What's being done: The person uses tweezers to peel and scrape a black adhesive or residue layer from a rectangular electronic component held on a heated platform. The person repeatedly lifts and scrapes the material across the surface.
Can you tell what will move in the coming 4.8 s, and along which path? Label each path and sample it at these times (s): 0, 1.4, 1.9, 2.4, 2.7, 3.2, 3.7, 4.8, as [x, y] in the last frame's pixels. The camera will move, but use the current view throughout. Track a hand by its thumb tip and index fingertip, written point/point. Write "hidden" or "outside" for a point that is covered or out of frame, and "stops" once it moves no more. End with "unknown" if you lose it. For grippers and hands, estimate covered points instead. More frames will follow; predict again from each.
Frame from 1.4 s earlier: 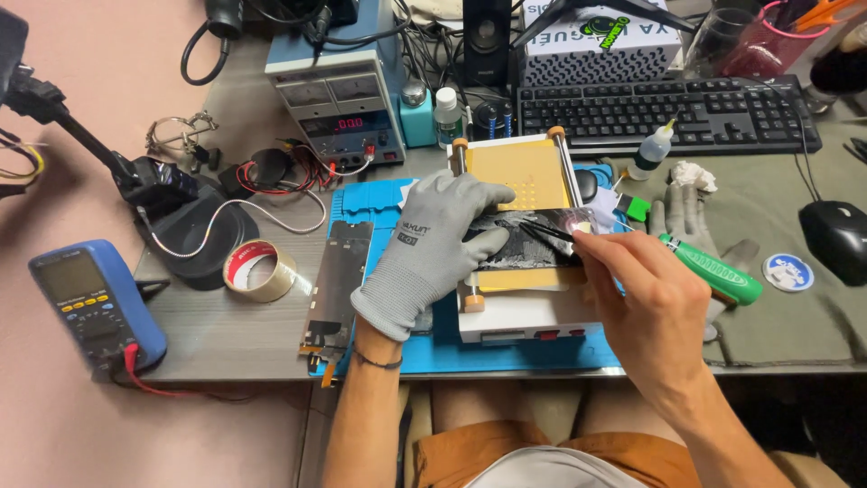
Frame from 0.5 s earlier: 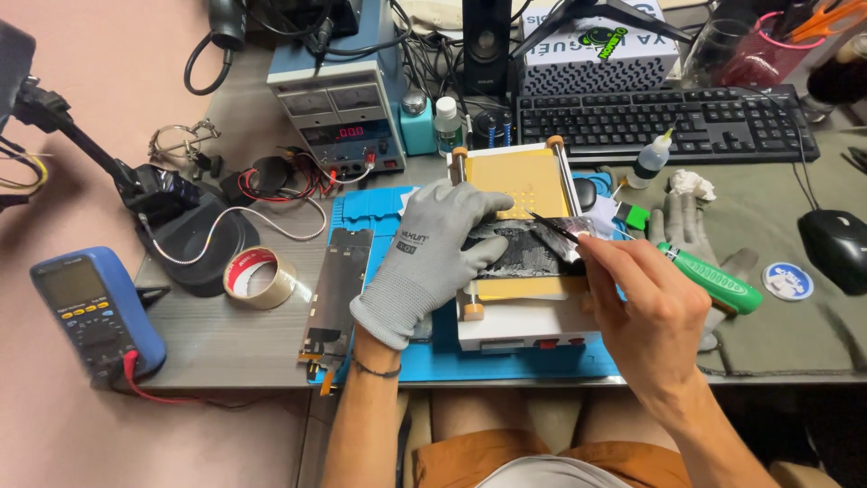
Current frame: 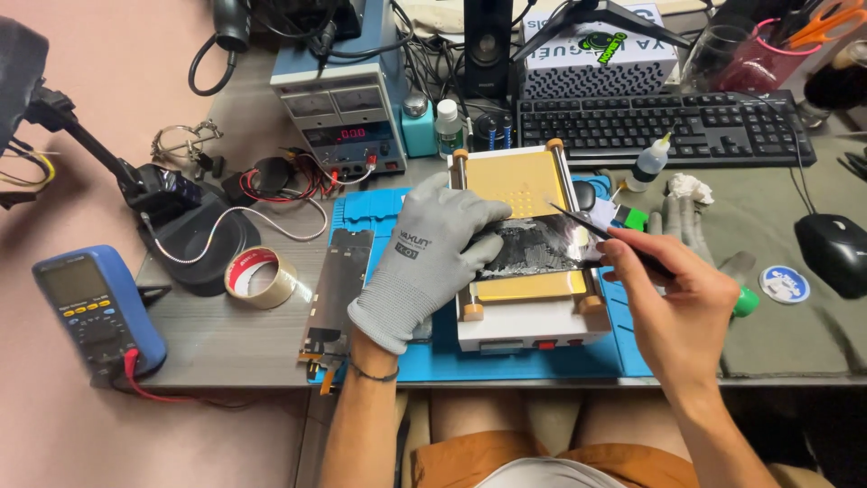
black metal tweezers: [603, 236] [567, 269] [576, 265] [588, 250] [556, 252] [541, 250] stops
left hand: [496, 231]/[502, 221] [427, 258]/[435, 261] [413, 245]/[420, 230] [465, 217]/[488, 206] [464, 233]/[487, 210] [477, 243]/[488, 209] stops
right hand: [615, 245]/[612, 234] [586, 281]/[583, 269] [593, 276]/[591, 265] [599, 262]/[595, 239] [570, 265]/[560, 245] [559, 258]/[549, 240] [559, 261]/[548, 251] [559, 260]/[548, 250]

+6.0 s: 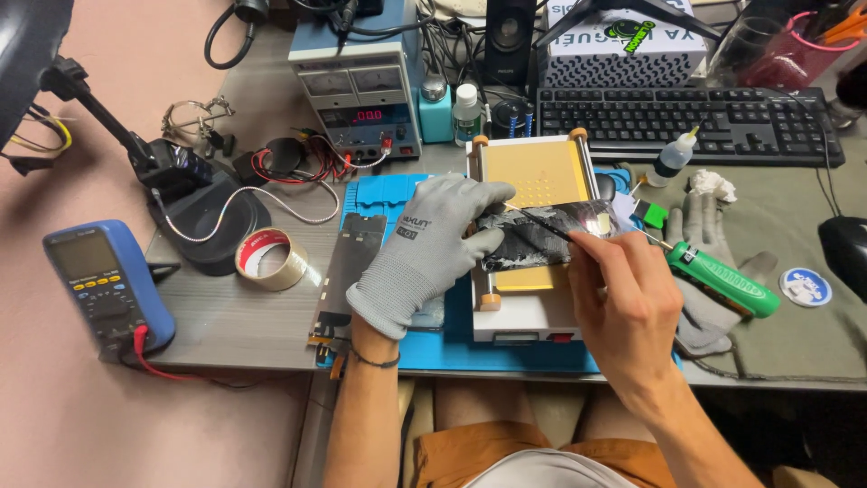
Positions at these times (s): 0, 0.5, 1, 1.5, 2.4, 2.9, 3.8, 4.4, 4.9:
black metal tweezers: [564, 233] [569, 236] [563, 241] [566, 240] [597, 229] [562, 253] [539, 253] [532, 257] [544, 249]
left hand: [499, 229]/[509, 198] [499, 225]/[515, 196] [501, 217]/[498, 221] [413, 231]/[422, 237] [499, 235]/[492, 213] [497, 228]/[489, 217] [486, 231]/[486, 212] [491, 231]/[484, 214] [490, 228]/[488, 201]
right hand: [583, 248]/[575, 236] [580, 242]/[572, 231] [577, 245]/[571, 238] [582, 243]/[573, 236] [613, 233]/[604, 224] [580, 258]/[573, 248] [549, 266]/[549, 260] [546, 272]/[541, 263] [562, 264]/[559, 251]

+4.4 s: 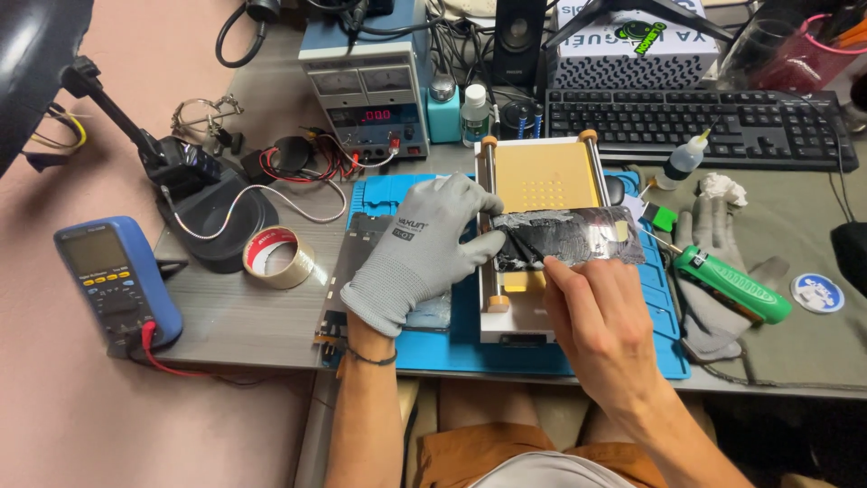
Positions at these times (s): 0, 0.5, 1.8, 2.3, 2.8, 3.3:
black metal tweezers: [540, 259] [553, 252] [560, 247] [563, 244] [564, 241] [570, 243]
left hand: [499, 232]/[492, 215] [498, 230]/[497, 202] [443, 203]/[451, 202] [504, 243]/[505, 198] [510, 246]/[505, 201] [496, 224]/[501, 184]
right hand: [555, 274]/[550, 265] [571, 267]/[568, 253] [576, 260]/[572, 250] [582, 255]/[574, 247] stops

